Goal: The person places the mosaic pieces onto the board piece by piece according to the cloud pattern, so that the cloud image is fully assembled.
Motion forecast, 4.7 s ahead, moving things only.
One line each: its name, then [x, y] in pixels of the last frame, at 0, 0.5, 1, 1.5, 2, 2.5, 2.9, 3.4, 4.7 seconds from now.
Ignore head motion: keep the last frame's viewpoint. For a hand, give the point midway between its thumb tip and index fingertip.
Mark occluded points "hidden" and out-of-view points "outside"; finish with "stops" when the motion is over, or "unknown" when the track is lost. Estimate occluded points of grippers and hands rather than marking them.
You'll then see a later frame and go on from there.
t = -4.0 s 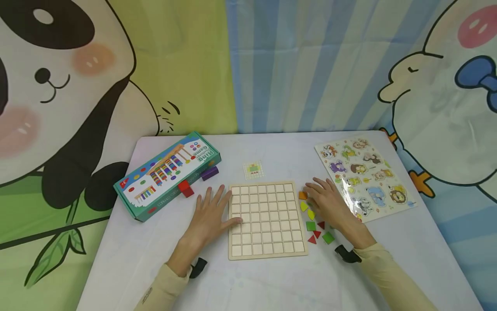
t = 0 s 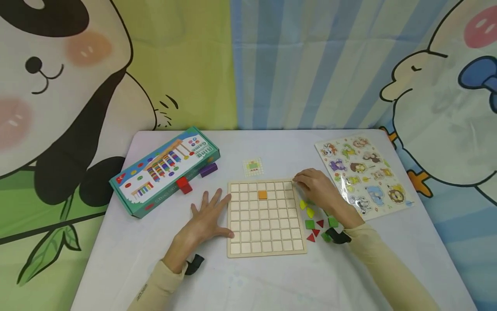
yellow quarter-circle tile: [314, 191] [314, 191] [311, 188] [312, 188] [311, 187] [310, 186] [308, 185] [281, 193] [269, 194]
right hand: [294, 184] [312, 191] [310, 189] [311, 190] [309, 189] [307, 187] [305, 187] [278, 195] [268, 200]

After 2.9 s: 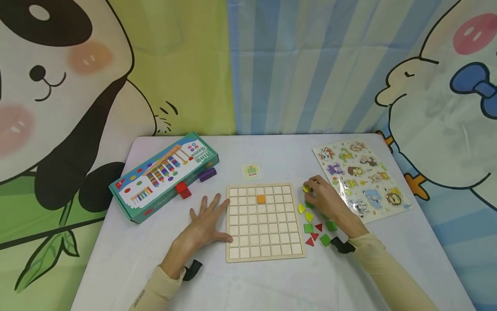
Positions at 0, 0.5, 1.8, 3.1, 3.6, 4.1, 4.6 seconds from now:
yellow quarter-circle tile: [306, 188] [279, 196] [267, 197] stops
yellow quarter-circle tile: [322, 197] [322, 197] [322, 197] [322, 196] [323, 194] [322, 194] [311, 192]
right hand: [303, 190] [276, 198] [267, 203] [321, 199] [321, 197] [321, 197] [308, 195]

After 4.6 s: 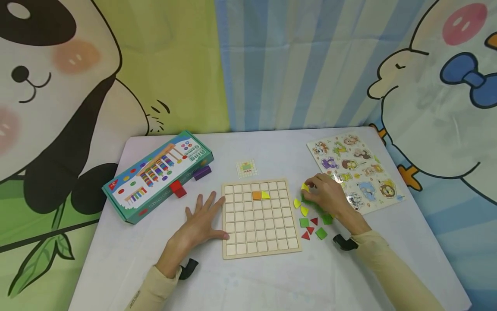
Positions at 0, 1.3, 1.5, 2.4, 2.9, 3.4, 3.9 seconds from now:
yellow quarter-circle tile: [305, 187] [274, 202] stops
right hand: [303, 190] [273, 205] [273, 205] [271, 205] [282, 197] [324, 194] [333, 204]

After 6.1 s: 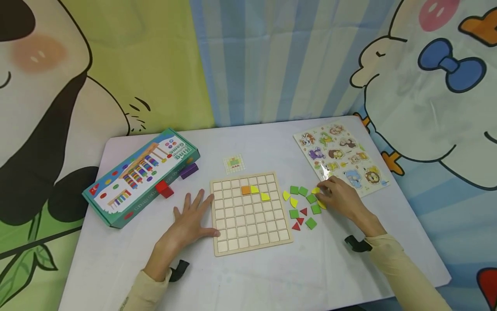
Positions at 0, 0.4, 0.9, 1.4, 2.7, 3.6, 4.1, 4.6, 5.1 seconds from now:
yellow quarter-circle tile: [316, 190] [316, 190] [316, 192] [316, 195] [296, 194] [265, 205] stops
right hand: [316, 193] [318, 196] [316, 191] [316, 195] [294, 198] [263, 209] [263, 209] [264, 208] [283, 195]

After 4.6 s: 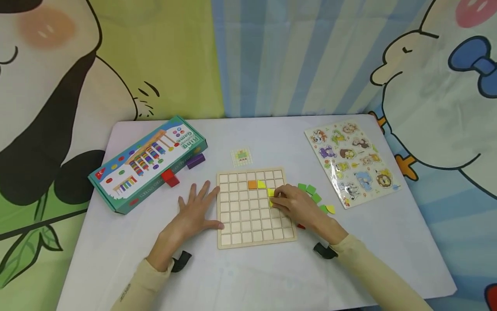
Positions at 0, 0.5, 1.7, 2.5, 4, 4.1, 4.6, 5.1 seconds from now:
green square tile: [302, 187] hidden [295, 188] [263, 193] stops
green square tile: [311, 190] [311, 190] [311, 190] [311, 190] [302, 189] [302, 189] [291, 187] [265, 201]
right hand: [270, 206] [291, 193] [293, 191] [260, 196] [302, 192] [302, 192] [290, 190] [264, 203]

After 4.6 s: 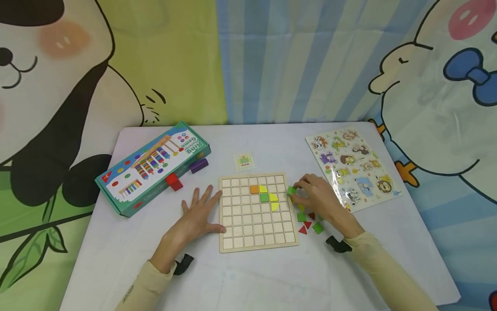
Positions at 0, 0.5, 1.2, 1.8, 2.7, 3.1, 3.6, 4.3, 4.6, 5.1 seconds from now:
green square tile: [292, 191] [267, 204] [265, 207] stops
green square tile: [317, 203] [317, 203] [317, 203] [317, 203] [318, 203] [310, 197] [261, 197] [255, 200] stops
right hand: [292, 193] [265, 207] [264, 208] [281, 201] [318, 206] [310, 201] [260, 200] [255, 201] [254, 201] [278, 198]

